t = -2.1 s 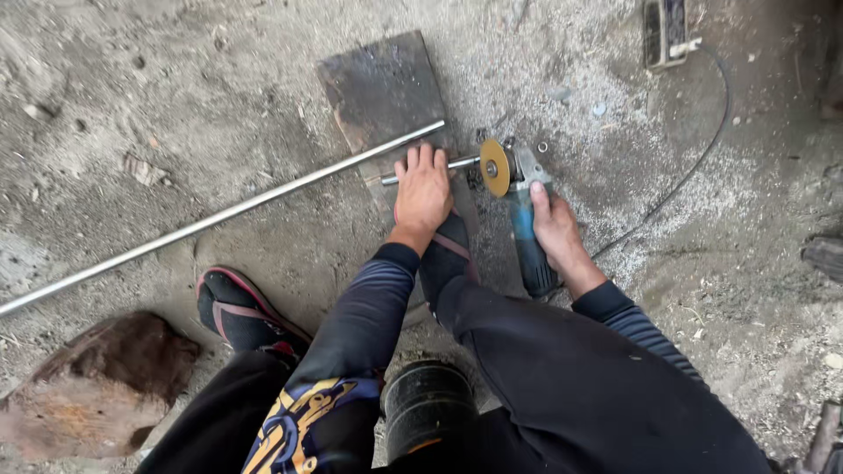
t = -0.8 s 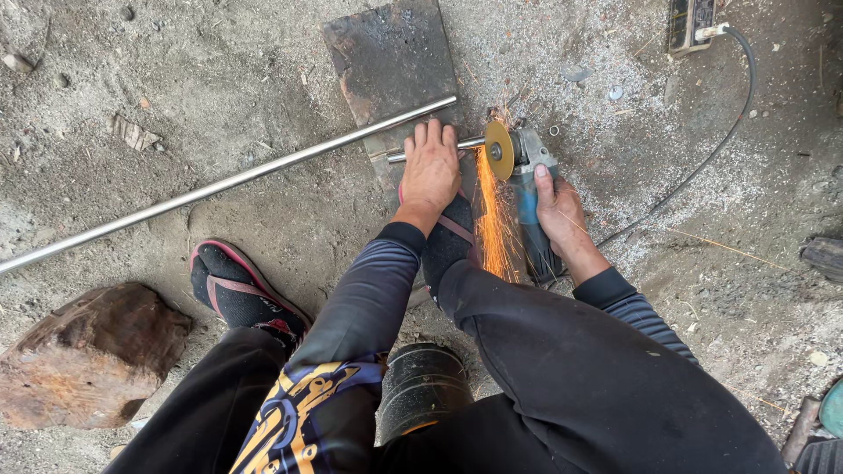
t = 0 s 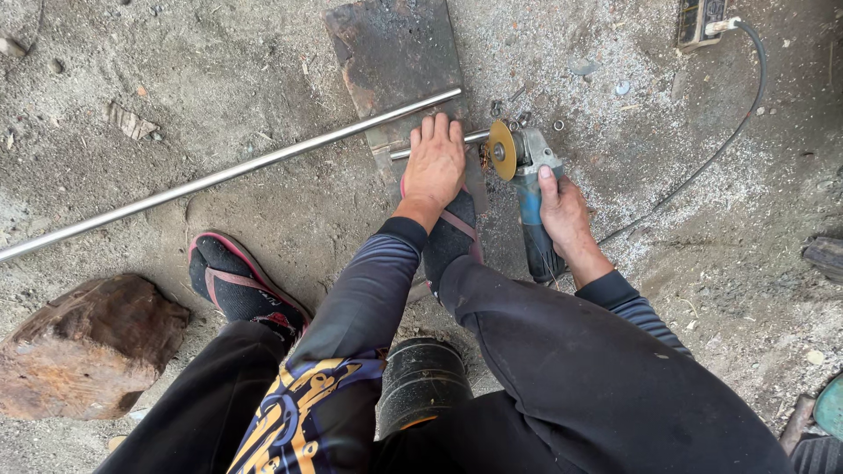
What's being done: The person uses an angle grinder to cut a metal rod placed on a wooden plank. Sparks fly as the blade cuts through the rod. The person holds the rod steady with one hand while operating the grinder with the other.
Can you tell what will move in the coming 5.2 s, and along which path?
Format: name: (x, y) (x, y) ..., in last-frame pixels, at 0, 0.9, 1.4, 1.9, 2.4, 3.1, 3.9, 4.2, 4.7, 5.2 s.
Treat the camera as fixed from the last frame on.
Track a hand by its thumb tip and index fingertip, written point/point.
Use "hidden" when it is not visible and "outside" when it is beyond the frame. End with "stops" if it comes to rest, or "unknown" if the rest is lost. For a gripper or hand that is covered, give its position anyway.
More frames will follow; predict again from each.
right hand: (546, 170)/(535, 187) (547, 166)/(541, 184) (546, 164)/(538, 183) (546, 158)/(538, 173) (571, 164)/(547, 179) (551, 160)/(537, 169) (555, 155)/(536, 168) (549, 157)/(533, 172) (546, 156)/(538, 168) (547, 156)/(534, 175)

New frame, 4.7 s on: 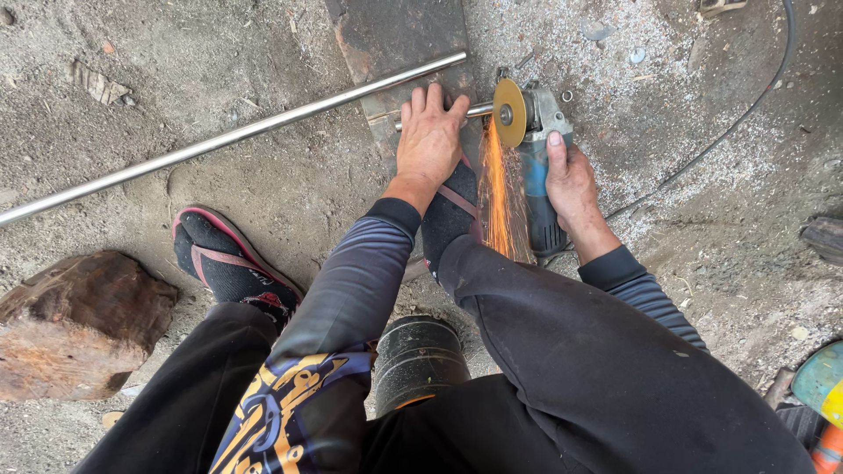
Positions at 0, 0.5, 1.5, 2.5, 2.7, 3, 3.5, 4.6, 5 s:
left hand: (459, 124)/(465, 104) (457, 126)/(464, 107) (463, 123)/(463, 106) (455, 132)/(471, 101) (452, 137)/(470, 104) (454, 135)/(471, 104) (457, 145)/(470, 105) (455, 136)/(464, 107) (454, 132)/(464, 104)

